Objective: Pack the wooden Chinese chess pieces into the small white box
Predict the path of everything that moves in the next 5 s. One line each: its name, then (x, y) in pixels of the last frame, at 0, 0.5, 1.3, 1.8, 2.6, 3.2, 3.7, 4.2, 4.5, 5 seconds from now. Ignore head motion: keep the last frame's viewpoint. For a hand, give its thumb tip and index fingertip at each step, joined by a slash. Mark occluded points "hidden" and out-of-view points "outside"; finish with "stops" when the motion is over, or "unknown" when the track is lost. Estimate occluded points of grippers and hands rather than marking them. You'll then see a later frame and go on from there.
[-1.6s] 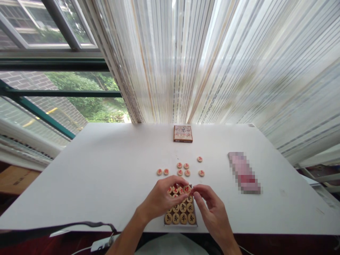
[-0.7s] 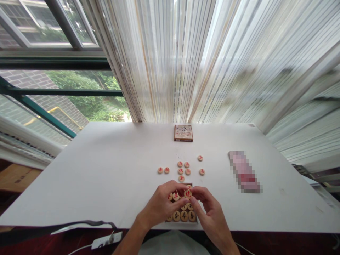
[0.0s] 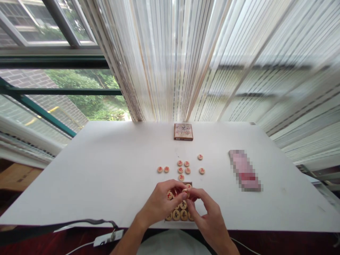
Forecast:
round wooden chess piece with red character: (186, 193) (187, 195) (196, 190) (197, 190) stops
left hand: (187, 193)/(189, 190) (187, 191)/(191, 193) (171, 185)/(173, 181) (184, 190)/(187, 184) (190, 190)/(191, 186) (185, 191)/(188, 183) (187, 191)/(188, 184) (190, 189)/(190, 184) (188, 191)/(189, 184) (183, 190)/(186, 184)
right hand: (189, 200)/(186, 192) (188, 201)/(185, 191) (197, 194)/(197, 190) (198, 192)/(198, 191) (200, 191)/(199, 188) stops

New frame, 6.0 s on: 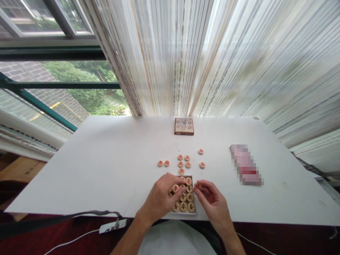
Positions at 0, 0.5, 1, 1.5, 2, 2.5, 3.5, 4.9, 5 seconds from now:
round wooden chess piece with red character: (197, 186) (188, 201) (185, 209) (191, 197) (186, 189) (182, 190) stops
left hand: (183, 188)/(186, 184) (189, 203)/(190, 199) (185, 212)/(187, 205) (167, 194)/(169, 190) (163, 190)/(164, 189) (163, 191)/(165, 191) (163, 192)/(165, 191) (162, 196)/(170, 189) (162, 195)/(170, 189)
right hand: (196, 190)/(198, 183) (192, 211)/(188, 201) (188, 214)/(186, 206) (197, 200)/(192, 194) (187, 192)/(185, 188) (183, 193)/(182, 191) (187, 198)/(180, 189) (200, 195)/(194, 189) (202, 194)/(196, 187)

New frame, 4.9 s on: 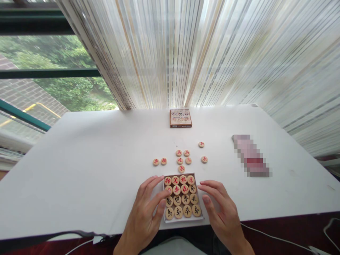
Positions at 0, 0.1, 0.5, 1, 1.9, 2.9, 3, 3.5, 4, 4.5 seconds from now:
round wooden chess piece with red character: (201, 145) (201, 145) (201, 145) (201, 144) (190, 140) (183, 142) (183, 143) (185, 139) stops
left hand: (161, 201)/(170, 192) (161, 200)/(170, 191) (159, 199)/(167, 188) (157, 196)/(162, 187) (186, 141)/(185, 141) (183, 145)/(183, 141) (182, 146)/(183, 141) (184, 144)/(185, 140) stops
right hand: (205, 196)/(199, 188) (208, 193)/(201, 187) (218, 167)/(214, 160) (201, 145)/(200, 141) (190, 143)/(193, 139) (185, 148)/(185, 141) (185, 148)/(184, 141) (186, 145)/(186, 138) (188, 145)/(187, 143) (188, 147)/(189, 141)

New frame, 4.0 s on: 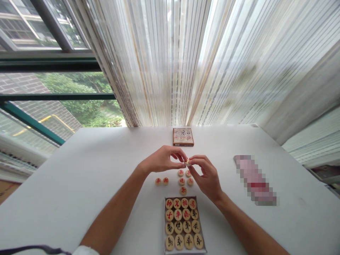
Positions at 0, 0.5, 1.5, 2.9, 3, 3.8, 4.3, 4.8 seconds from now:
round wooden chess piece with red character: (187, 161) (188, 163) (188, 163) (188, 164) (196, 172) (195, 213) stops
left hand: (188, 167)/(189, 163) (187, 166)/(189, 162) (189, 168)/(190, 164) (187, 168)/(188, 166) (188, 173)/(188, 171) (196, 205)/(192, 195) (195, 197)/(190, 191) (173, 169)/(175, 170)
right hand: (190, 166)/(189, 164) (190, 167)/(191, 162) (192, 168)/(190, 164) (191, 169)/(191, 166) (197, 176)/(195, 174) (195, 211)/(197, 215) (197, 214)/(197, 213) (204, 190)/(202, 187)

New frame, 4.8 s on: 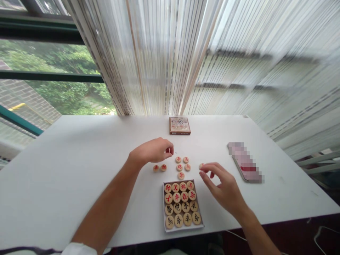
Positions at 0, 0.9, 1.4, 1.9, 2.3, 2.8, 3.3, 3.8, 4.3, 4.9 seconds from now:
left hand: (171, 155)/(172, 157) (168, 159)/(165, 160) (161, 176)/(159, 165) (160, 173)/(157, 167) (166, 173)/(164, 167) (161, 174)/(160, 164) (160, 172)/(157, 167) (162, 169)/(158, 164) (165, 171)/(162, 166) (165, 171)/(163, 166)
right hand: (202, 174)/(199, 172) (190, 158)/(191, 158) (188, 157)/(186, 159) (187, 158)/(185, 160) (186, 158)/(185, 160) (187, 158)/(185, 160) (187, 158)/(186, 160) (199, 152)/(198, 153) (203, 169)/(201, 165) (203, 169)/(202, 164)

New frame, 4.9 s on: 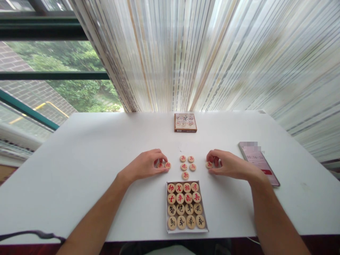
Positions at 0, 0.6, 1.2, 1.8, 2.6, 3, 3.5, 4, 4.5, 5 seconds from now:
round wooden chess piece with red character: (209, 165) (209, 165) (209, 165) (209, 165) (209, 165) (209, 165) (209, 163) (205, 165) (200, 165) (201, 165)
round wooden chess piece with red character: (168, 166) (168, 166) (168, 166) (168, 166) (168, 166) (168, 166) (167, 165) (168, 166) (175, 166) (175, 167)
left hand: (169, 169)/(167, 164) (169, 170)/(167, 164) (169, 170)/(167, 164) (168, 170)/(167, 164) (169, 170)/(168, 164) (169, 170)/(168, 164) (169, 170)/(168, 164) (169, 169)/(168, 164) (177, 171)/(175, 165) (163, 172)/(163, 164)
right hand: (210, 169)/(209, 164) (204, 154)/(205, 155) (188, 175)/(182, 172) (186, 176)/(182, 175) (202, 152)/(197, 150) (204, 152)/(200, 150) (208, 165)/(207, 162) (204, 167)/(203, 164) (199, 168)/(199, 166) (200, 170)/(199, 166)

